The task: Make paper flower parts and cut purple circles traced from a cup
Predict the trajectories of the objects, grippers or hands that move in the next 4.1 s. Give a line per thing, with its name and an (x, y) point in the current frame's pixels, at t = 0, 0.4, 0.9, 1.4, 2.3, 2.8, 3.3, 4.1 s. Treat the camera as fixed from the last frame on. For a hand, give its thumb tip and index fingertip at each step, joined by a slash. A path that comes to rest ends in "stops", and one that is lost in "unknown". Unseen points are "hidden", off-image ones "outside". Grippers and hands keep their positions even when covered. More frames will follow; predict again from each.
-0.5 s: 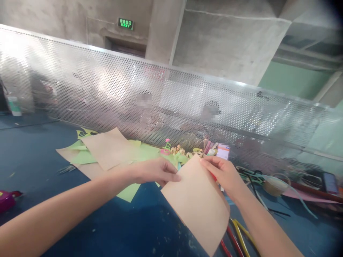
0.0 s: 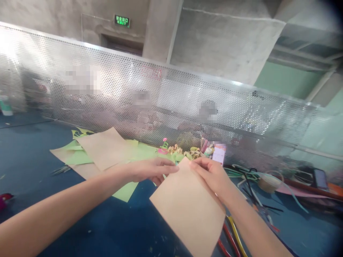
tan paper sheet: (189, 206) (182, 215) (182, 213) (178, 200) (177, 202) (177, 207) (178, 202) (176, 201)
left hand: (180, 171)/(180, 175) (180, 165)/(176, 170) (178, 169)/(175, 174) (174, 167)/(172, 171) (163, 161)/(160, 156) (176, 170)/(174, 172) (168, 155)/(169, 156) (179, 162)/(177, 168)
right hand: (190, 164)/(189, 169) (181, 171)/(178, 176) (183, 173)/(184, 186) (185, 175)/(184, 185) (182, 176)/(180, 179) (181, 176)/(178, 177) (182, 171)/(182, 174) (185, 170)/(185, 176)

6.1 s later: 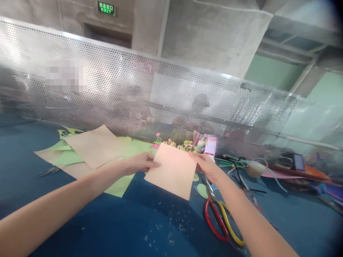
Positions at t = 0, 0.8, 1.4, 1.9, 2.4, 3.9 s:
tan paper sheet: (172, 170) (171, 171) (165, 198) (161, 194) (164, 196) (163, 200)
pink and green spiral paper flower: (158, 141) (158, 141) (158, 141) (158, 134) hidden (159, 137)
left hand: (162, 165)/(162, 169) (162, 167)/(162, 171) (157, 155)/(156, 165) (165, 140)/(165, 137) unknown
right hand: (188, 153)/(184, 159) (188, 155)/(185, 156) (173, 172)/(174, 175) (168, 177)/(169, 181) stops

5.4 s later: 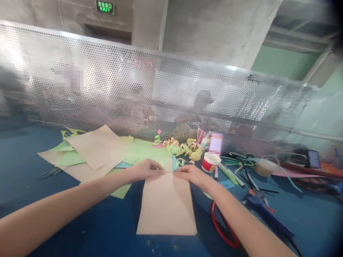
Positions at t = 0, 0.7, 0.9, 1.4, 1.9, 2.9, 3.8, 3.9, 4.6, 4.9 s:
tan paper sheet: (167, 203) (167, 192) (167, 187) (165, 184) (156, 179) (159, 169) (169, 175) (171, 173) (173, 200) (165, 210)
right hand: (173, 174)/(174, 177) (180, 168)/(179, 173) (181, 166)/(180, 170) (174, 174)/(177, 166) (163, 200)/(164, 183) (162, 182)/(158, 185) (190, 151)/(188, 150) (196, 147)/(193, 144) (195, 150)/(194, 151) (185, 164)/(182, 164)

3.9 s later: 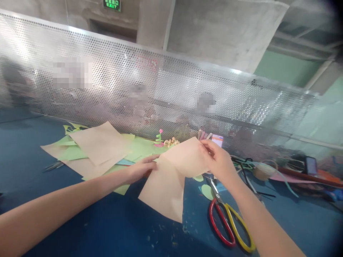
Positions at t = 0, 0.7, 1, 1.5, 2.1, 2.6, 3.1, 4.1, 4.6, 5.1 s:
tan paper sheet: (174, 171) (177, 197) (169, 207) (167, 203) (167, 194) (165, 188) (165, 189) (164, 173) (164, 169) (153, 153)
red and yellow scissors: (225, 216) (225, 216) (225, 216) (225, 216) (225, 216) (232, 216) (229, 212) (240, 185) (240, 172) (230, 173)
left hand: (159, 169)/(165, 156) (170, 172)/(175, 155) (166, 197)/(180, 177) (165, 189)/(177, 175) (163, 178)/(171, 162) (161, 172)/(168, 157) (161, 172)/(168, 157) (159, 159)/(162, 144) (157, 156)/(160, 141) (147, 145)/(152, 128)
right hand: (200, 148)/(197, 145) (198, 150)/(197, 151) (188, 163)/(185, 163) (193, 159)/(190, 156) (200, 162)/(202, 164) (219, 201)/(218, 186) (205, 190)/(213, 185) (234, 187)/(236, 186) (225, 163)/(242, 175) unknown

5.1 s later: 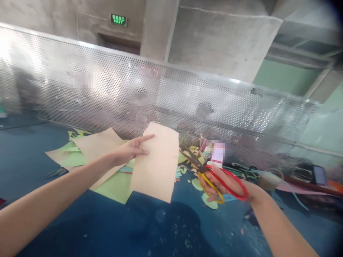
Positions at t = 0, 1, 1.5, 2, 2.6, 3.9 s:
tan paper sheet: (156, 161) (152, 173) (150, 175) (152, 175) (147, 181) (148, 188)
red and yellow scissors: (232, 185) (202, 189) (200, 186) (204, 185) (198, 190) (194, 192)
left hand: (149, 154)/(155, 136) (146, 160)/(156, 143) (145, 160)/(156, 144) (148, 160)/(158, 145) (147, 165)/(158, 148) (147, 168)/(160, 148)

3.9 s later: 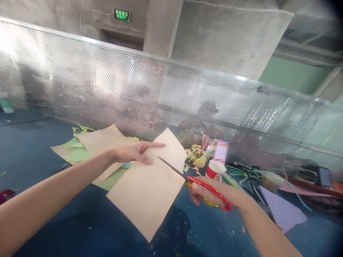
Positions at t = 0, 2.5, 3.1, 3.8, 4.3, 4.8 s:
tan paper sheet: (152, 183) (153, 196) (151, 196) (144, 201) (124, 182) (115, 172)
red and yellow scissors: (199, 188) (191, 189) (188, 189) (188, 191) (232, 215) (256, 222)
left hand: (151, 164)/(164, 145) (155, 175)/(171, 152) (154, 176)/(169, 153) (153, 179)/(168, 155) (137, 163)/(150, 154) (141, 151)/(139, 150)
right hand: (189, 184)/(197, 202) (177, 187)/(186, 198) (177, 190)/(187, 199) (171, 186)/(181, 198) (210, 204)/(218, 210) (246, 201)/(255, 209)

